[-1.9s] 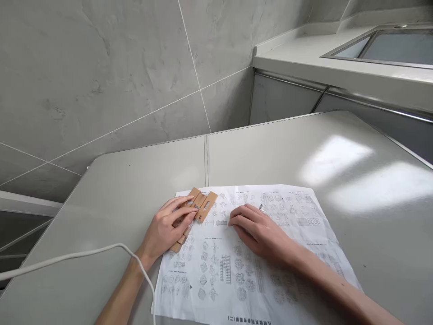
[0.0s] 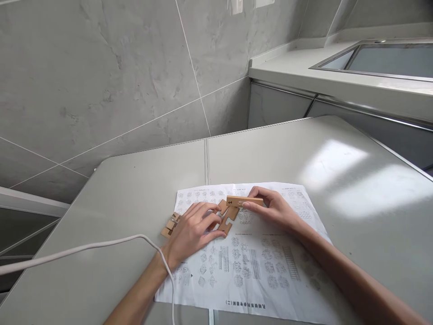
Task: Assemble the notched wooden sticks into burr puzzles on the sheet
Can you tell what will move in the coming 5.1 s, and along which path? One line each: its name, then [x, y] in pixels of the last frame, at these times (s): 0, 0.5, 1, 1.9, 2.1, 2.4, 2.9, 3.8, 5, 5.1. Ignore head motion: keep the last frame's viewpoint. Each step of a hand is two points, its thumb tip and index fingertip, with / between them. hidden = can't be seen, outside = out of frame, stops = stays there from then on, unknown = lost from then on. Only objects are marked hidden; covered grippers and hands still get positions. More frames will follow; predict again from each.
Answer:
flat slotted wooden piece: [244, 201] [248, 196] [248, 190] [241, 189] [240, 191] [241, 191] [241, 194] [240, 199] [241, 222] [240, 224]
flat wooden piece with side notch: [229, 219] [239, 223] [249, 217] [236, 209] [235, 209] [236, 209] [236, 210] [236, 214] [235, 236] [234, 236]
left hand: [225, 234]/[219, 225] [240, 234]/[230, 234] [243, 221]/[240, 234] [237, 216]/[245, 214] [237, 216]/[245, 216] [238, 216]/[246, 217] [239, 219]/[244, 222] [242, 215]/[242, 222] [230, 247]/[234, 252] [229, 249]/[233, 253]
right hand: [244, 203]/[252, 207] [247, 196]/[256, 204] [254, 185]/[253, 200] [249, 193]/[234, 186] [247, 195]/[232, 188] [247, 197]/[233, 189] [246, 200]/[232, 191] [248, 206]/[231, 194] [249, 233]/[236, 215] [246, 234]/[234, 218]

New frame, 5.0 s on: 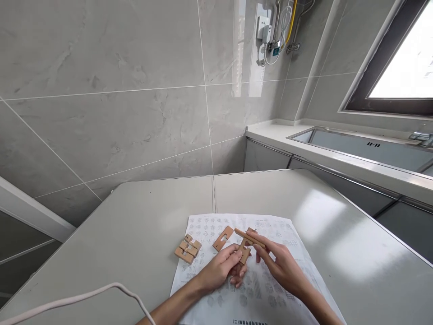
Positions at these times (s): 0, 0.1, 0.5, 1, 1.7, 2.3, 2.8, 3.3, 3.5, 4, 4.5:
flat slotted wooden piece: [250, 238] [249, 240] [239, 245] [236, 248] [228, 241] [225, 240] [227, 239] [224, 235] [224, 236] [222, 234] [219, 235]
flat wooden piece with side notch: [246, 246] [245, 246] [235, 249] [234, 254] [227, 245] [226, 243] [228, 243] [224, 240] [224, 240] [221, 238] [221, 248]
flat slotted wooden piece: [223, 237] [223, 237] [223, 237] [223, 237] [223, 237] [222, 237] [253, 241] [264, 239] [258, 237] [243, 236] [235, 242]
left hand: [244, 251]/[245, 262] [242, 253]/[244, 264] [235, 255]/[235, 266] [238, 253]/[239, 267] [229, 246]/[233, 256] [227, 244]/[233, 256] [227, 245]/[238, 251] [225, 241]/[234, 247] [224, 241]/[234, 247] [221, 238]/[231, 245] [223, 241]/[226, 257]
right hand: [256, 247]/[245, 233] [254, 248]/[243, 236] [245, 253]/[238, 242] [244, 257]/[235, 247] [246, 253]/[241, 245] [230, 242]/[222, 242] [248, 241]/[249, 244] [260, 235]/[260, 241] [261, 235]/[258, 246] [249, 242]/[242, 239] [241, 245]/[236, 234]

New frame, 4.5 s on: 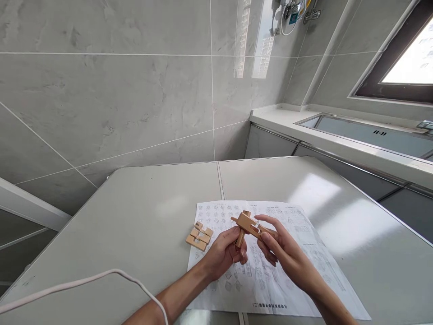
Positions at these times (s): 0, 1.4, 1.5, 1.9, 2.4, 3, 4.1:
flat slotted wooden piece: [238, 221] [260, 241] [261, 242] [269, 226] [300, 209] [304, 207] [304, 207]
flat wooden piece with side notch: [241, 235] [257, 243] [259, 245] [269, 227] [298, 209] [303, 208] [303, 208]
flat slotted wooden piece: [254, 227] [252, 238] [253, 239] [269, 226] [299, 210] [303, 208] [303, 208]
left hand: [240, 227]/[243, 243] [254, 252]/[255, 266] [253, 251]/[255, 267] [249, 239]/[257, 255] [255, 247]/[254, 253] [265, 267]/[262, 265] [216, 235]/[210, 217]
right hand: [264, 231]/[253, 219] [264, 242]/[266, 260] [266, 246]/[269, 264] [277, 232]/[284, 250] [302, 216]/[309, 217] [285, 248]/[284, 256] [278, 261]/[276, 267]

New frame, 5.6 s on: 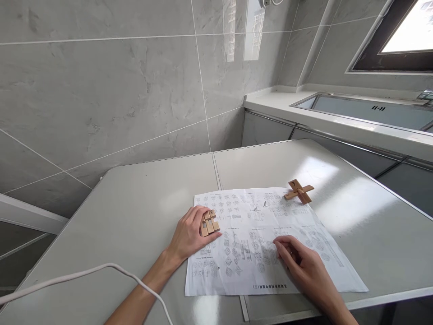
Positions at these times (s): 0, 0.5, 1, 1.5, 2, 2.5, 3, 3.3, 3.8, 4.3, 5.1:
light notched wooden stick: [204, 226] [207, 230] [223, 248] [227, 250] [228, 251] [229, 251] [231, 248] [231, 240] [235, 243] [237, 249] [237, 248]
light notched wooden stick: [210, 223] [213, 228] [229, 246] [235, 248] [237, 250] stops
light notched wooden stick: [215, 222] [219, 227] [236, 244] [241, 247] [242, 249] [243, 250] [246, 252] [254, 242] [239, 246] [238, 244] [237, 241]
left hand: [220, 233]/[212, 214] [224, 239]/[217, 217] [245, 265]/[235, 234] [249, 269]/[240, 236] [250, 273]/[241, 239] [250, 285]/[240, 233] [241, 277]/[232, 235] [240, 261]/[232, 226] [242, 273]/[237, 233] [243, 281]/[240, 237] [244, 275]/[239, 234]
right hand: [276, 244]/[275, 251] [276, 244]/[275, 251] [277, 244]/[275, 250] [276, 244]/[274, 250] [278, 247]/[276, 250] [266, 250]/[264, 255] [242, 265]/[245, 261] [259, 254]/[254, 247] [249, 251]/[244, 247] [249, 247]/[246, 246] [250, 243]/[246, 239]

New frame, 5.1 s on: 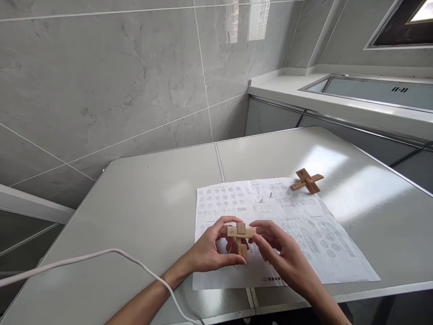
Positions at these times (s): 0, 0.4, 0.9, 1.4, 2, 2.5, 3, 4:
light notched wooden stick: [241, 238] [229, 218] [232, 222] [239, 232] [242, 242] [239, 240] [243, 247] hidden
light notched wooden stick: [244, 250] [240, 241] [246, 231] [246, 234] [244, 241] [242, 237] [243, 248] hidden
light notched wooden stick: [241, 232] [228, 212] [231, 216] [238, 226] [237, 234] [239, 234] [243, 246] hidden
left hand: [248, 265]/[243, 224] [235, 231]/[225, 206] [242, 238]/[230, 210] [249, 255]/[238, 219] [250, 269]/[245, 229] [245, 266]/[241, 225] [246, 284]/[248, 229] [228, 224]/[228, 226]
right hand: [254, 233]/[250, 229] [241, 251]/[244, 245] [249, 240]/[246, 232] [253, 238]/[247, 234] [251, 247]/[244, 243] [250, 242]/[247, 247] [251, 247]/[263, 277] unknown

